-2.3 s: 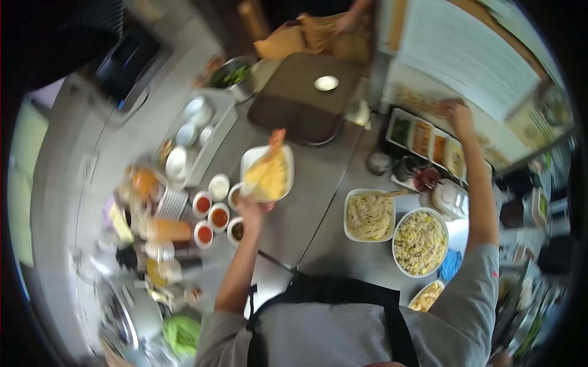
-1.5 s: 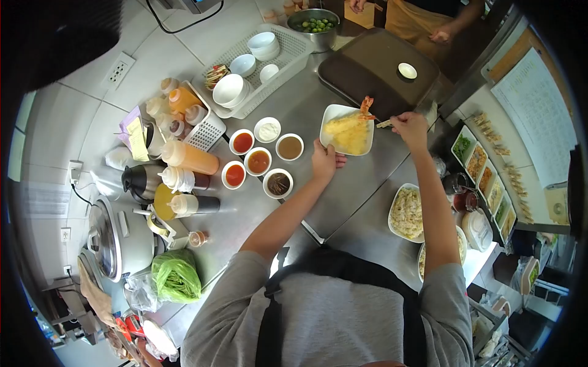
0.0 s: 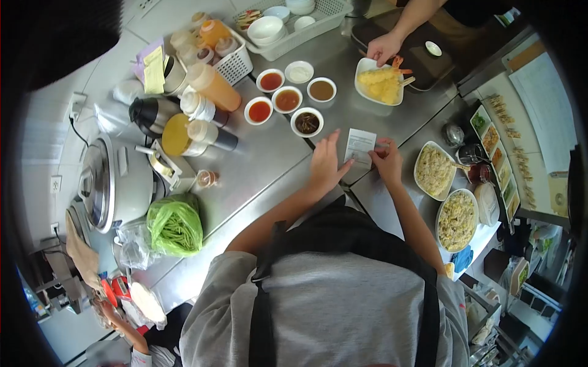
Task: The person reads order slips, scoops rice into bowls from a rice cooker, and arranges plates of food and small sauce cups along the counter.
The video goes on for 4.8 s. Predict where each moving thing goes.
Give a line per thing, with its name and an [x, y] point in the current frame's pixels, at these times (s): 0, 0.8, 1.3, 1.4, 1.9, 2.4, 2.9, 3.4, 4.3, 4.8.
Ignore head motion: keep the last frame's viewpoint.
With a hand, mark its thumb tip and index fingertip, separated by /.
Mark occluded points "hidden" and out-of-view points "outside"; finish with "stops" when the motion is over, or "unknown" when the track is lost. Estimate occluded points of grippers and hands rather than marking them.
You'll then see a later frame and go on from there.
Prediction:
white rice bowl: [266, 30] [266, 30] [266, 30] [266, 30] [266, 30] [266, 30] [266, 30] [260, 12] [152, 271] [156, 269]
steel rice cooker lid: [95, 183] [95, 183] [95, 183] [95, 183] [95, 183] [95, 183] [95, 183] [95, 183] [82, 195] [77, 240]
left hand: [353, 161]/[346, 141] [345, 179]/[358, 169] [345, 186]/[358, 179] [340, 204]/[355, 199] [287, 195]/[297, 179] [258, 202]/[257, 189] [243, 213]/[247, 212] [220, 226]/[224, 221] [67, 205]/[59, 195] [64, 249]/[60, 242]
right hand: [372, 151]/[378, 139] [357, 158]/[358, 155] [364, 151]/[374, 149] [368, 135]/[376, 133] unknown

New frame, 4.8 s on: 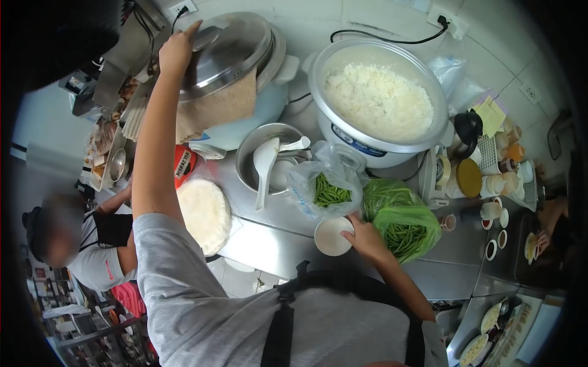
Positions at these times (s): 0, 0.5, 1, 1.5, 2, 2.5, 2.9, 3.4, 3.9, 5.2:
white rice bowl: [334, 236] [320, 231] [331, 237] [306, 257] [355, 149] [378, 72] [373, 70] [371, 69] [369, 67] [376, 76]
white plastic rice paddle: [292, 146] [292, 146] [274, 147] [284, 169] [420, 83] [419, 102] [418, 116] [408, 129] [394, 130] [397, 58]
left hand: [191, 36]/[201, 21] [282, 227]/[281, 224] [314, 238]/[314, 223] [292, 259]/[296, 238] [341, 146]/[352, 132] [376, 67]/[370, 64] [372, 67]/[358, 63] [370, 66]/[353, 62] [372, 68]/[346, 60] [364, 70]/[356, 74]
right hand: [344, 230]/[349, 217] [339, 163]/[337, 159] [289, 144]/[295, 142] [316, 177]/[316, 172] [441, 93]/[437, 85] [438, 114]/[440, 116] [434, 117]/[438, 121] [422, 125]/[426, 129] [403, 128]/[405, 131] [419, 49]/[426, 54]

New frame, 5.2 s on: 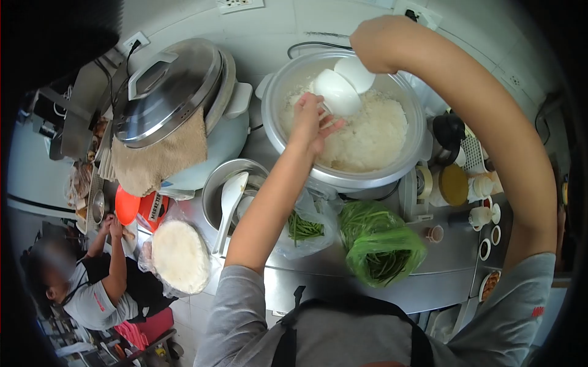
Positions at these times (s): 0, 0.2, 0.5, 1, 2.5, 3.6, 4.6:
white rice bowl: [336, 94] [332, 104] [310, 95] [296, 79] [341, 101] [341, 106] [317, 95]
white plastic rice paddle: [356, 73] [338, 101] [371, 67] [336, 137] [359, 92] [360, 102] [380, 102]
left hand: [320, 91]/[314, 94] [319, 84]/[317, 91] [294, 78]/[307, 84] [269, 72]/[286, 69] [312, 84]/[340, 86] [313, 84]/[341, 84] [286, 91]/[303, 79]
right hand: [382, 58]/[391, 63] [363, 84]/[359, 86] [385, 69]/[376, 65] [368, 134]/[350, 127] [385, 95]/[380, 86] [391, 107]/[382, 92] [408, 105]/[397, 100]

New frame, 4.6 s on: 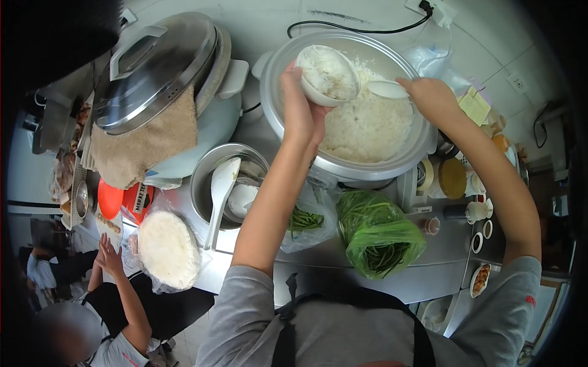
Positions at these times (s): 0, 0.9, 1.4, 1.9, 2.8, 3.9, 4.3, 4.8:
white rice bowl: [327, 76] [311, 74] [311, 73] [308, 72] [311, 77] [336, 86] [340, 89] [344, 90]
white plastic rice paddle: [390, 89] [360, 129] [365, 138] [364, 151] [324, 70] [359, 83] [359, 71] [361, 79]
left hand: [294, 68]/[311, 57] [286, 72]/[288, 59] [286, 70]/[288, 57] [284, 71]/[282, 58] [298, 69]/[288, 63] [304, 71]/[337, 70] [305, 65]/[339, 67] [316, 68]/[345, 71]
right hand: [419, 96]/[407, 89] [375, 122]/[377, 117] [381, 130]/[374, 127] [379, 145]/[372, 143] [343, 119]/[340, 80] [400, 104]/[382, 81] [394, 100]/[378, 76] [397, 100]/[383, 75]

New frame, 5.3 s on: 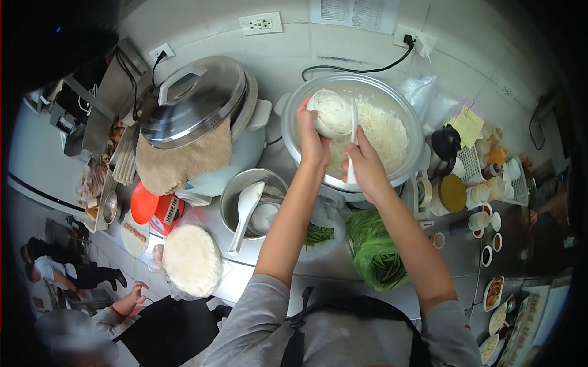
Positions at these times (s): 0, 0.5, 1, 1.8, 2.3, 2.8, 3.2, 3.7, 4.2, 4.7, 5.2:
white rice bowl: [331, 114] [341, 120] [360, 127] [524, 271] [530, 265] [534, 255] [534, 255] [534, 255] hidden hidden hidden
steel rice cooker lid: [193, 103] [193, 103] [193, 103] [193, 103] [193, 103] [193, 103] [193, 103] [193, 103] [205, 91] [368, 127] [392, 127]
white plastic rice paddle: [354, 128] [369, 93] [368, 117] [512, 264] [513, 343] [520, 335] [504, 261] [264, 193] [253, 206] [253, 206] hidden
left hand: [313, 111]/[313, 97] [316, 109]/[332, 97] [333, 110]/[353, 105] [499, 219]/[506, 220] [521, 244]/[521, 247] [524, 235]/[523, 234] [513, 285]/[512, 276] [263, 184]/[265, 197] [177, 75]/[188, 56] [357, 94]/[377, 82] [375, 120]/[396, 99]
right hand: [349, 146]/[358, 128] [384, 117]/[376, 93] [392, 149]/[380, 121] [500, 287]/[514, 272] [510, 346]/[512, 344] [518, 339]/[518, 334] [495, 300]/[507, 280] [389, 324]/[383, 304] [439, 273]/[439, 277] [457, 302]/[459, 294] [511, 307]/[511, 305]

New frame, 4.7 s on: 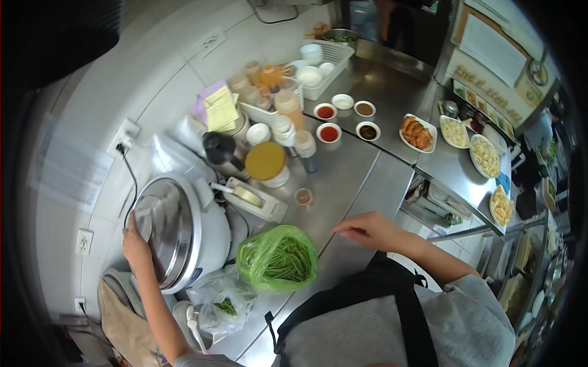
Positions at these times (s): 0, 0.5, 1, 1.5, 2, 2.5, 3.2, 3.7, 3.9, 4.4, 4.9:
steel rice cooker lid: [161, 231] [159, 221] [165, 220] stops
wooden clothespin: [442, 106] [442, 106] [432, 103] [491, 82] hidden hidden hidden hidden hidden hidden hidden
white square plate of sliced fried meat: [418, 133] [418, 133] [418, 133] [418, 133] [420, 132] [418, 133] [445, 121] [431, 125] [430, 132] [409, 113] [405, 99]
blue cloth: [503, 183] [503, 183] [503, 183] [503, 183] [503, 183] [502, 186] [477, 153] [446, 121] [452, 125] [475, 166] [460, 151]
left hand: [132, 235]/[129, 212] [146, 238]/[135, 217] [405, 165]/[399, 158] [411, 149]/[402, 146] [407, 142]/[396, 144] [403, 141]/[398, 140] [424, 129]/[422, 125] [414, 137]/[409, 130] [414, 142]/[408, 138] [397, 125]/[392, 123] [400, 120]/[391, 116]
right hand: [349, 232]/[340, 227] [445, 117]/[444, 115] [437, 102]/[435, 96] [492, 80]/[494, 81] [479, 78]/[481, 77] [502, 182]/[503, 180] [448, 123]/[438, 121] [440, 126]/[440, 118] [450, 131]/[445, 122] [470, 160]/[471, 166] [444, 135]/[438, 121]

